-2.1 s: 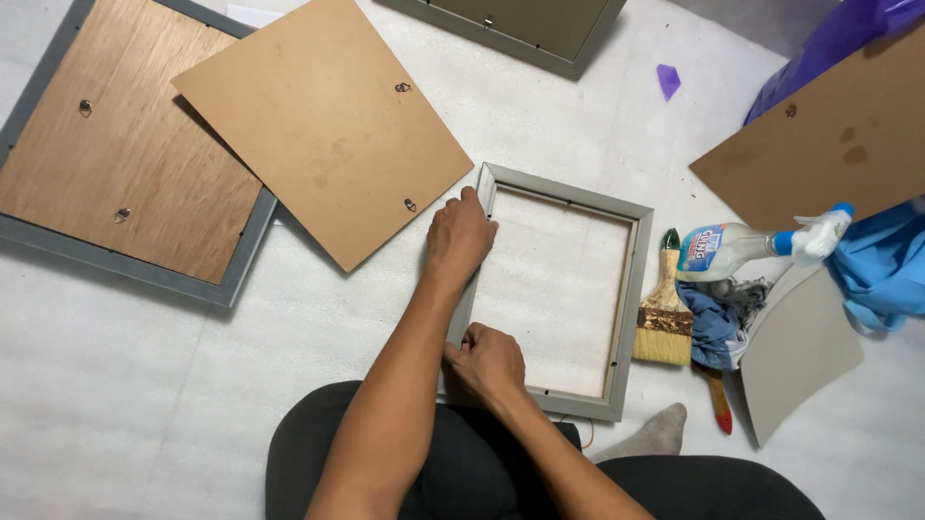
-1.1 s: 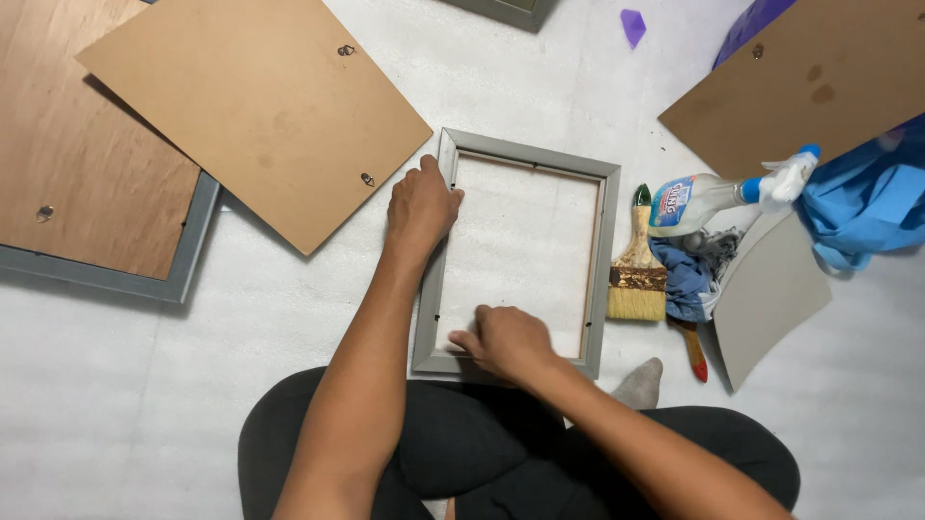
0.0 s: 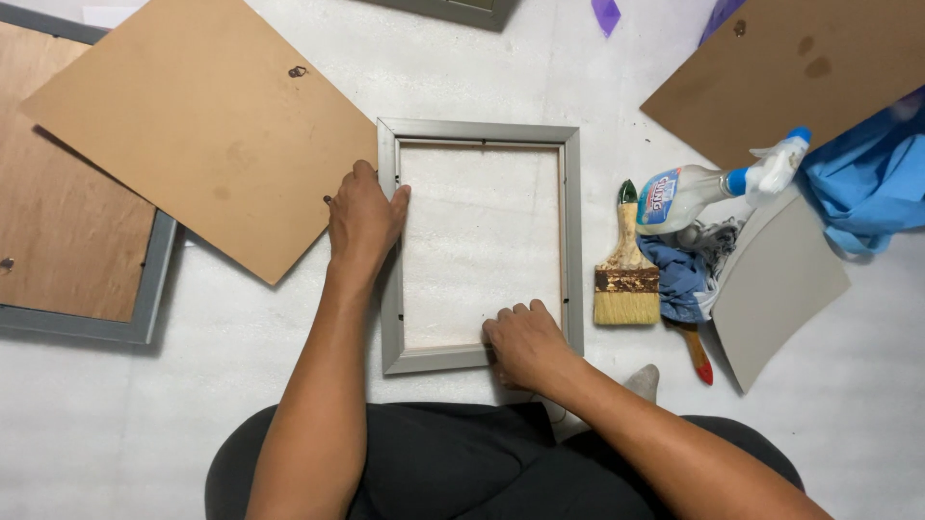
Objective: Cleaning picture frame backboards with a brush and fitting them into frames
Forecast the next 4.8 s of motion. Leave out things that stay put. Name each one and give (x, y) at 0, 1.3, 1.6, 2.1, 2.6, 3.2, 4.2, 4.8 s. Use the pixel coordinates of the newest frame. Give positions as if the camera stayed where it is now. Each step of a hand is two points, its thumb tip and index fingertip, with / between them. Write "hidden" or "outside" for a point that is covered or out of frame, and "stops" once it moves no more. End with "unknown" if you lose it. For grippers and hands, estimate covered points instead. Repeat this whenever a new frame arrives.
light tan backboard with two hangers: (217, 127) (217, 127) (204, 124) (213, 129) (356, 134) (479, 247) (485, 245) (489, 249)
left hand: (403, 192)/(375, 187) (351, 171)/(314, 180) (252, 168)/(147, 195) (197, 184)/(192, 185) (258, 171)/(257, 163) (408, 255)/(396, 278) (410, 254)/(396, 263) (417, 253)/(402, 259)
right hand: (503, 360)/(497, 333) (494, 371)/(492, 332) (489, 369)/(490, 323) (502, 365)/(493, 336) (575, 235)/(570, 229) (557, 243)/(567, 218) (572, 237)/(575, 224) (575, 250)/(590, 226)

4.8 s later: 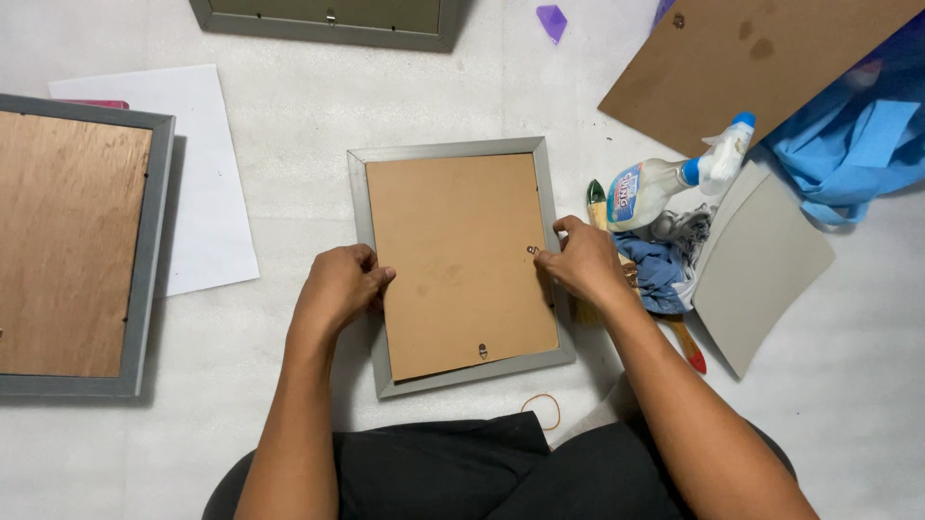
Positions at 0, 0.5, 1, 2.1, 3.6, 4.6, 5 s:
left hand: (389, 278)/(376, 286) (383, 276)/(374, 284) (376, 276)/(374, 282) (365, 297)/(353, 302) (386, 206)/(354, 215) (376, 221)/(361, 210) (373, 224)/(361, 209)
right hand: (543, 258)/(556, 233) (538, 265)/(555, 238) (530, 266)/(551, 241) (397, 358)/(429, 253) (407, 355)/(435, 254) (412, 354)/(423, 270) (401, 363)/(386, 303)

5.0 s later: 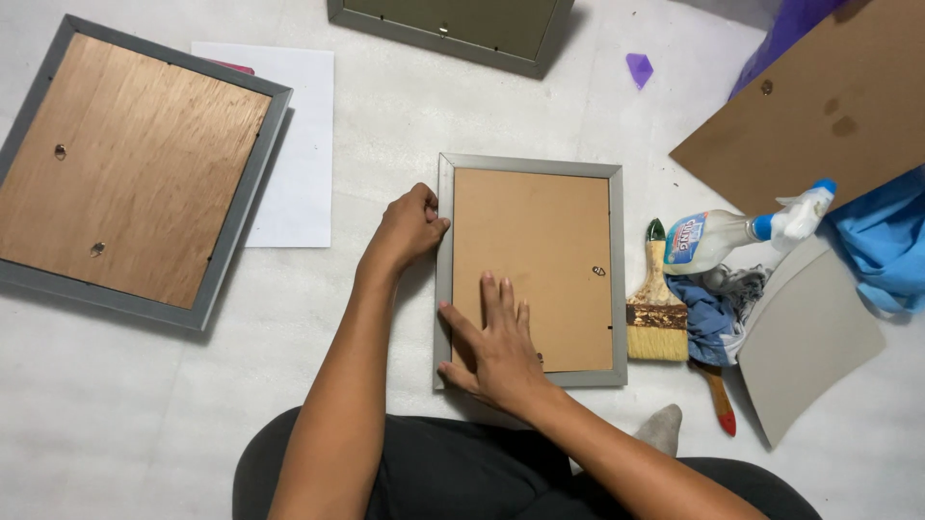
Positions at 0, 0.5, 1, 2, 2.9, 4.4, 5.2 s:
left hand: (442, 227)/(432, 211) (445, 224)/(430, 210) (449, 216)/(429, 210) (446, 224)/(432, 215) (451, 212)/(437, 212) (448, 337)/(428, 332) (447, 298)/(419, 310)
right hand: (445, 364)/(442, 303) (453, 373)/(449, 317) (453, 373)/(447, 301) (453, 378)/(446, 307) (458, 369)/(451, 311) (449, 362)/(465, 288) (445, 356)/(459, 290)

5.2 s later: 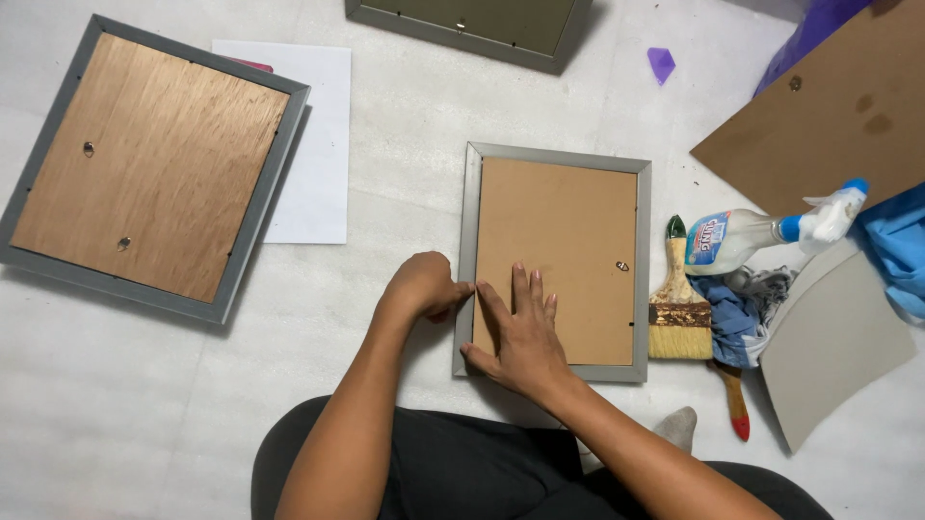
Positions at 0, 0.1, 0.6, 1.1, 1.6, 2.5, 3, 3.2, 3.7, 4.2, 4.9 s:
light gray picture frame: (554, 263) (553, 261) (553, 258) (548, 259) (553, 262) (552, 257) (549, 265) (540, 272) (535, 272) stops
light tan backboard with two hangers: (556, 261) (556, 261) (554, 258) (549, 257) (556, 260) (554, 255) (552, 264) (542, 272) (535, 273) stops
left hand: (469, 291)/(441, 302) (469, 289)/(441, 303) (471, 291)/(444, 292) (464, 321)/(447, 311) (467, 324)/(452, 320) (478, 278)/(449, 294) (477, 282)/(448, 286) (479, 313)/(444, 307) (447, 229)/(428, 231) (449, 221)/(426, 229) (446, 217)/(437, 227)
right hand: (466, 348)/(480, 282) (466, 347)/(480, 281) (471, 355)/(482, 279) (473, 360)/(483, 272) (481, 358)/(487, 276) (558, 294)/(593, 238) (568, 287)/(631, 234) (573, 284)/(629, 227) (461, 309)/(505, 252) (456, 296)/(506, 231) (452, 299)/(494, 230)

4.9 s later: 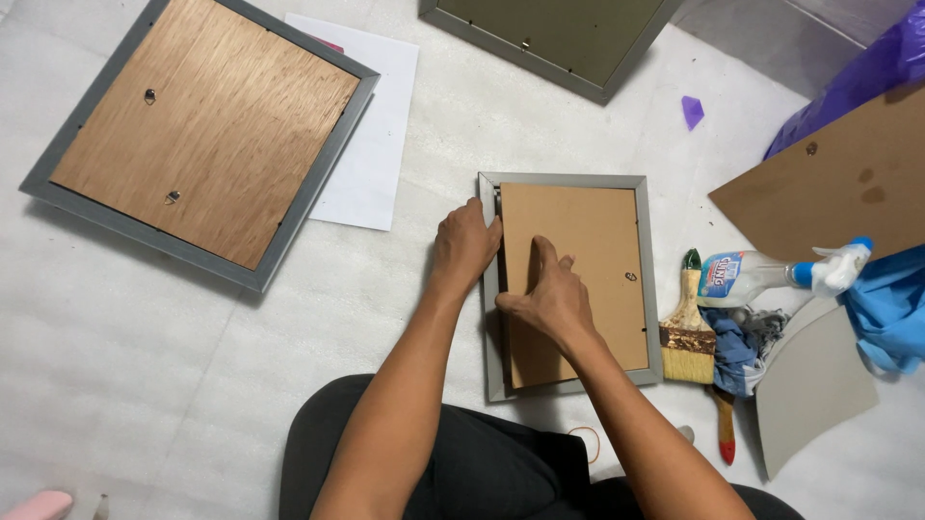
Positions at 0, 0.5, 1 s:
left hand: (495, 221)/(485, 229) (490, 219)/(479, 230) (504, 226)/(477, 210)
right hand: (496, 299)/(540, 239) (499, 295)/(529, 242) (585, 318)/(598, 290)

